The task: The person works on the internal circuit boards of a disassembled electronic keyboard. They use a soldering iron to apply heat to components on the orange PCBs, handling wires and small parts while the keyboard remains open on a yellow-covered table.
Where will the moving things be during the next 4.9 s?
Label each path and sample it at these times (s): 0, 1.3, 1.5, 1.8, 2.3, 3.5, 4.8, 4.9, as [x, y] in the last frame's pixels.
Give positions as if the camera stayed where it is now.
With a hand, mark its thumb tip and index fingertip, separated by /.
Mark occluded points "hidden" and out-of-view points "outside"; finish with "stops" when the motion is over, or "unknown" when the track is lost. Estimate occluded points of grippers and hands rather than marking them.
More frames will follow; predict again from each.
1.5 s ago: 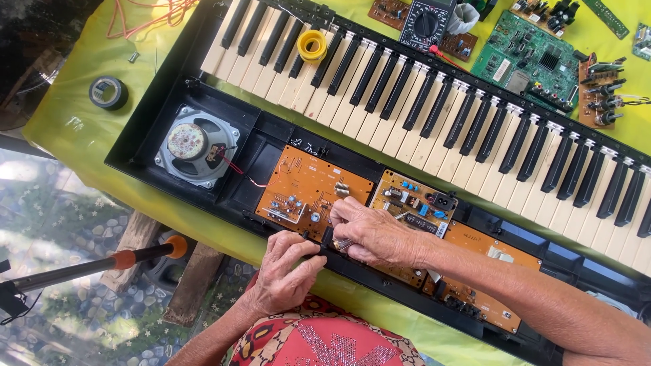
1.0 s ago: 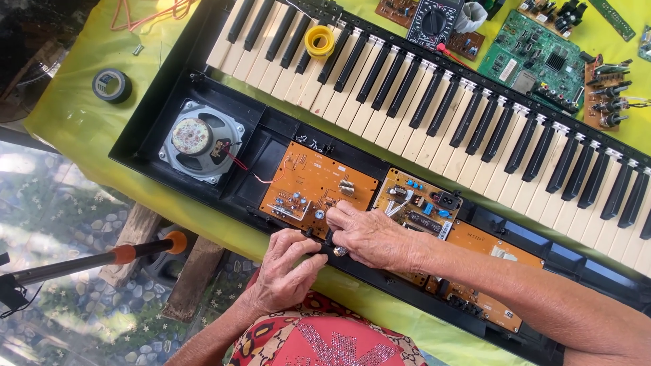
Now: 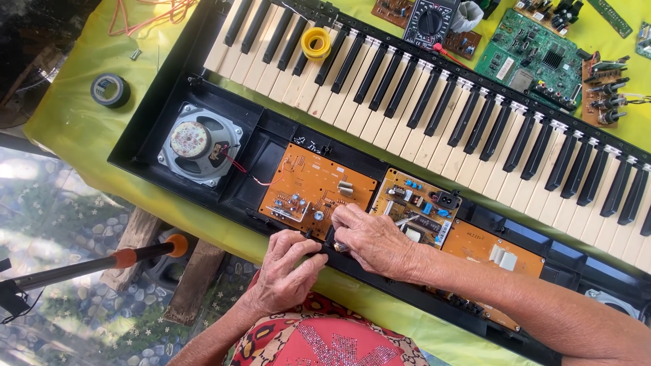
slim screwdriver with brass cap: [341, 246] [345, 252] [346, 254] [341, 258] stops
left hand: [321, 260]/[324, 257] [308, 264]/[317, 261] [305, 267]/[315, 262] [308, 267]/[315, 264] [316, 262]/[321, 260] [318, 264]/[321, 261] stops

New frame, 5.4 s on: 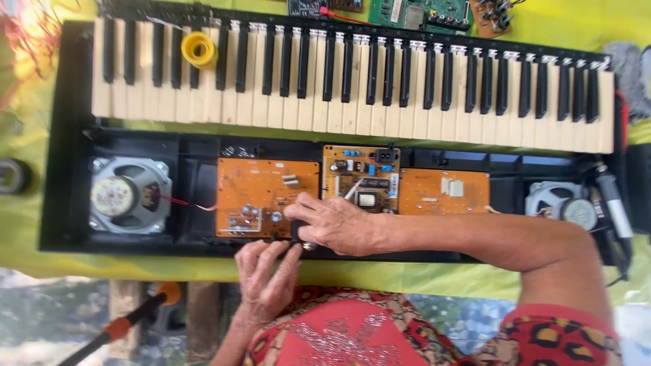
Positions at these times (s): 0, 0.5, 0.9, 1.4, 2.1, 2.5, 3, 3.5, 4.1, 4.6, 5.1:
slim screwdriver with brass cap: [309, 245] [310, 244] [311, 244] [313, 241] [315, 244] [315, 241] [316, 241] [329, 241] [348, 235] [378, 247] [368, 241]
left hand: [297, 260]/[298, 247] [296, 261]/[296, 250] [296, 259]/[298, 249] [298, 260]/[302, 247] [298, 259]/[304, 246] [297, 258]/[303, 246] [298, 257]/[304, 245] [311, 261]/[307, 249] [309, 257]/[307, 250] [312, 254]/[309, 237] [306, 261]/[308, 238]
right hand: [305, 233]/[314, 232] [304, 233]/[309, 233] [315, 225]/[314, 233] [318, 227]/[317, 232] [321, 227]/[315, 233] [319, 222]/[314, 231] [320, 222]/[315, 230] [338, 220]/[325, 225] [326, 237]/[333, 219] [352, 264]/[349, 248] [344, 255]/[342, 244]

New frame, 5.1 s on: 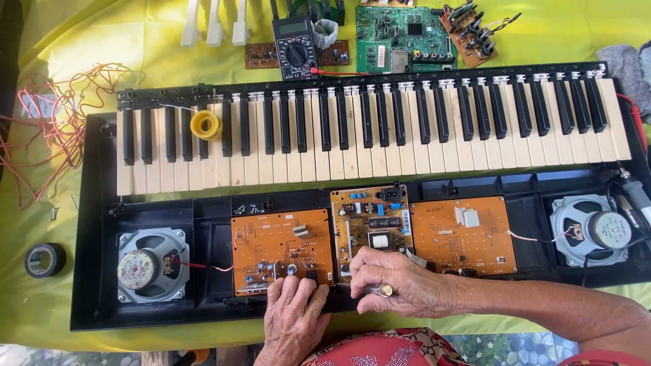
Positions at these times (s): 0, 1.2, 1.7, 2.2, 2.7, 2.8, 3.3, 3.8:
slim screwdriver with brass cap: [380, 290] [377, 286] [366, 286] [358, 278] [356, 263] [356, 263] [359, 259] [362, 263]
left hand: [325, 310]/[324, 286] [323, 308]/[323, 286] [321, 309]/[323, 286] [322, 308]/[322, 287] [325, 308]/[323, 287] [325, 308]/[323, 288] [325, 309]/[323, 287] [343, 315]/[325, 285]
right hand: [358, 308]/[354, 295] [351, 304]/[354, 294] [341, 303]/[346, 293] [333, 291]/[339, 281] [332, 277]/[338, 267] [332, 276]/[338, 267] [334, 271]/[341, 265] [335, 277]/[341, 268]

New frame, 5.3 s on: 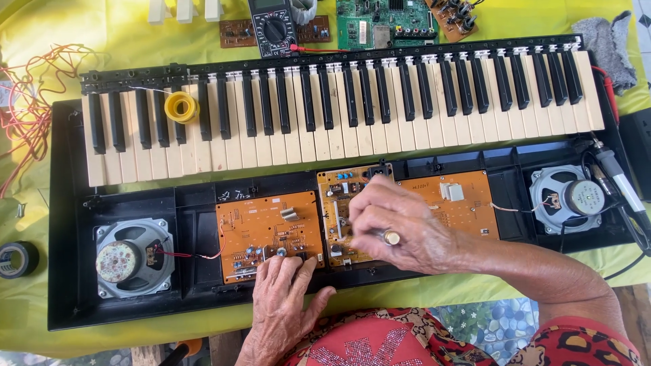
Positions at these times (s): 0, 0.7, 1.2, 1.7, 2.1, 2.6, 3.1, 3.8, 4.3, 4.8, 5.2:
yellow power supply circuit board: [359, 213] [359, 213] [360, 218] [362, 217] [365, 217] [370, 216] [375, 231] [275, 217] [274, 212] [272, 212] [395, 230]
slim screwdriver with brass cap: [384, 236] [376, 178] [376, 175] [379, 167] [390, 166] [406, 233] [409, 230] [386, 209] [379, 210] [416, 210] [445, 192]
left hand: [333, 288]/[313, 259] [308, 260]/[306, 247] [323, 247]/[317, 237] [328, 241]/[316, 205] [336, 237]/[330, 203] [335, 237]/[332, 202] [331, 253]/[329, 218] [234, 273]/[208, 230] [235, 266]/[208, 228] [238, 266]/[207, 229] [354, 256]/[348, 226]
right hand: [348, 239]/[357, 233] [332, 216]/[342, 219] [325, 225]/[336, 221] [327, 209]/[339, 211] [334, 199]/[339, 206] [401, 252]/[406, 230] [403, 236]/[419, 238] [339, 234]/[323, 223] [331, 228]/[329, 228] [359, 223]/[356, 220] [434, 186]/[439, 185]

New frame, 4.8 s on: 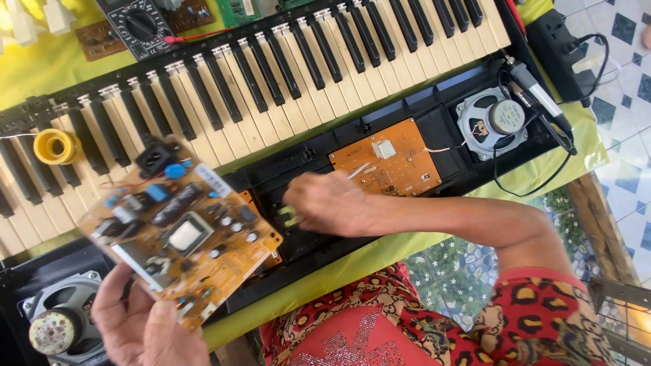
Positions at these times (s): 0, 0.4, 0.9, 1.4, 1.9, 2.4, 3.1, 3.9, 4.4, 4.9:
yellow power supply circuit board: [183, 232] [321, 207] [308, 204] [302, 200] [305, 195] [304, 184] stops
slim screwdriver with brass cap: [355, 174] [373, 149] [346, 168] [299, 176] [304, 185] [267, 265] [270, 273] [273, 255] [277, 256] [276, 246]
left hand: [170, 297]/[124, 270] [295, 245]/[283, 215] [289, 237]/[277, 210] [288, 263]/[268, 216] [262, 278]/[269, 242] [239, 273]/[248, 262] [253, 277]/[247, 260] [279, 282]/[254, 271] [283, 283]/[251, 257] [285, 283]/[240, 253]
right hand: [304, 203]/[298, 203] [361, 146]/[364, 144] [337, 165]/[338, 164] [304, 177]/[294, 169] [310, 185]/[304, 179] [249, 261]/[248, 265] [241, 251]/[251, 252] [273, 241]/[274, 241] [275, 243]/[276, 245] [280, 239]/[274, 235]

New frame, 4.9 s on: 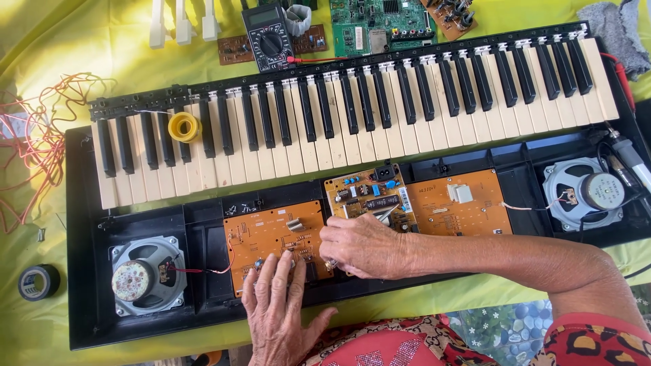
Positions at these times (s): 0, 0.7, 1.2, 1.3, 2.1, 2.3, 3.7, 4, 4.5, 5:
slim screwdriver with brass cap: [332, 264] [331, 269] [330, 274] [329, 272] [333, 270] [331, 272] [332, 286] [334, 284] [312, 257] [314, 248]
left hand: [335, 303]/[302, 262] [327, 293]/[303, 253] [305, 300]/[303, 253] [303, 304]/[303, 252] [321, 298]/[309, 249] [306, 297]/[309, 249] [301, 292]/[305, 253] [300, 293]/[305, 252] [294, 299]/[307, 253] [293, 301]/[308, 250]
right hand: [337, 259]/[334, 253] [337, 261]/[335, 259] [331, 259]/[338, 261] [330, 259]/[336, 260] [337, 259]/[337, 260] [330, 261]/[336, 260] [328, 283]/[337, 275] [328, 279]/[336, 271] [309, 234]/[318, 239] [312, 230]/[318, 235]

